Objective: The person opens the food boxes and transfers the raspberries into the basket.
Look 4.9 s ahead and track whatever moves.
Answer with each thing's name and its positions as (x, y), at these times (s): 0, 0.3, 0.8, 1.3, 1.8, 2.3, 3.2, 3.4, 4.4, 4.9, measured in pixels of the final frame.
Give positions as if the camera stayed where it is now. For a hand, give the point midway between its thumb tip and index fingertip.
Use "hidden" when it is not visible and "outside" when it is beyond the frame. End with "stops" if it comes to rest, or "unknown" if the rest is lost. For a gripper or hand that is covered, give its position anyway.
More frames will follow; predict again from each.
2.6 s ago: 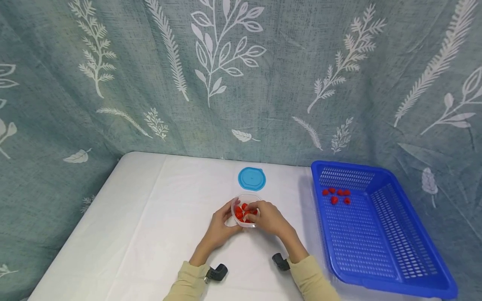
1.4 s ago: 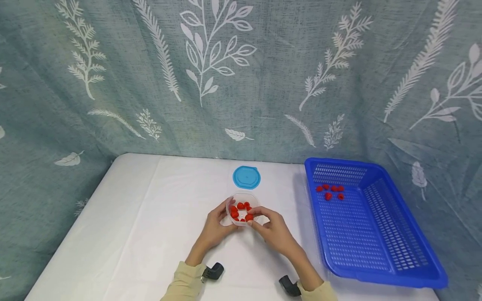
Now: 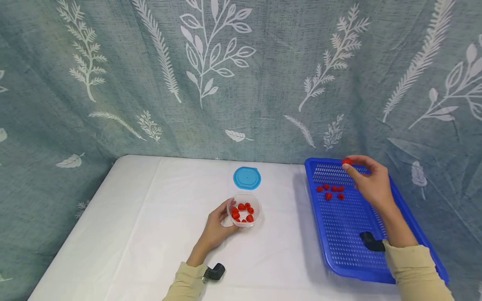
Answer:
red raspberry: (346, 161) (354, 165) (352, 181) (349, 188) stops
right hand: (346, 162) (355, 164) (353, 180) (349, 188) (350, 183) (346, 165) (256, 204) (252, 205) (249, 206) (247, 208)

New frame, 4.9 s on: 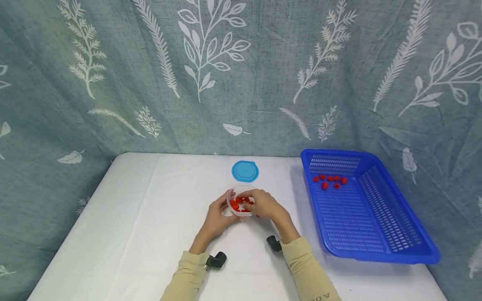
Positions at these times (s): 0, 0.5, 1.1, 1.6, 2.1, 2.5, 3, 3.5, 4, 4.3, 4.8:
red raspberry: (240, 200) (240, 200) (242, 203) (242, 202) (244, 200) (246, 200) (247, 200) (255, 190) (299, 163) (324, 155) (318, 183)
right hand: (246, 200) (246, 200) (247, 203) (247, 202) (246, 200) (248, 200) (250, 199) (257, 190) (300, 164) (324, 157) (320, 184)

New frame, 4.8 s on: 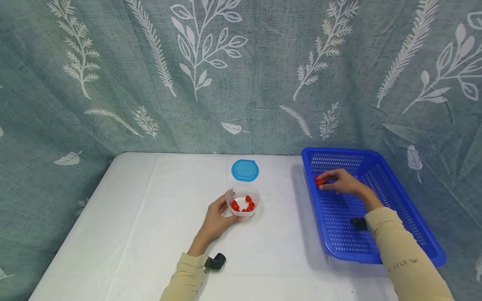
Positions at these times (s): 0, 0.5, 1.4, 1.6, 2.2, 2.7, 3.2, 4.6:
right hand: (322, 184) (319, 188) (315, 168) (290, 185) (250, 202) (244, 203) stops

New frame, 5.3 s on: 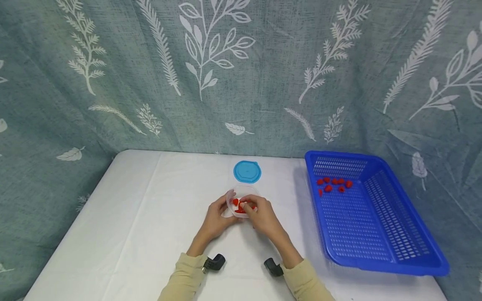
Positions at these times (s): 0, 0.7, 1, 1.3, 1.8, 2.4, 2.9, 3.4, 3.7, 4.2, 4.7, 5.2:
red raspberry: (243, 205) (248, 199) (260, 194) (286, 177) (322, 158) (335, 177) (336, 191) (336, 193) stops
right hand: (247, 202) (251, 198) (262, 193) (287, 176) (321, 159) (333, 176) (336, 191) (337, 195) (338, 195) (331, 174) (306, 179) (268, 200)

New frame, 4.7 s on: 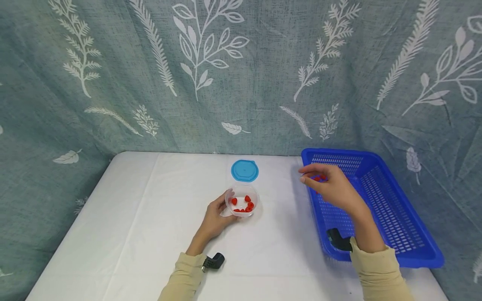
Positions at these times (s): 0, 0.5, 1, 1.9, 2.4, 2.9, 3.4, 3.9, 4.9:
right hand: (302, 176) (265, 198) (249, 201) (248, 205) stops

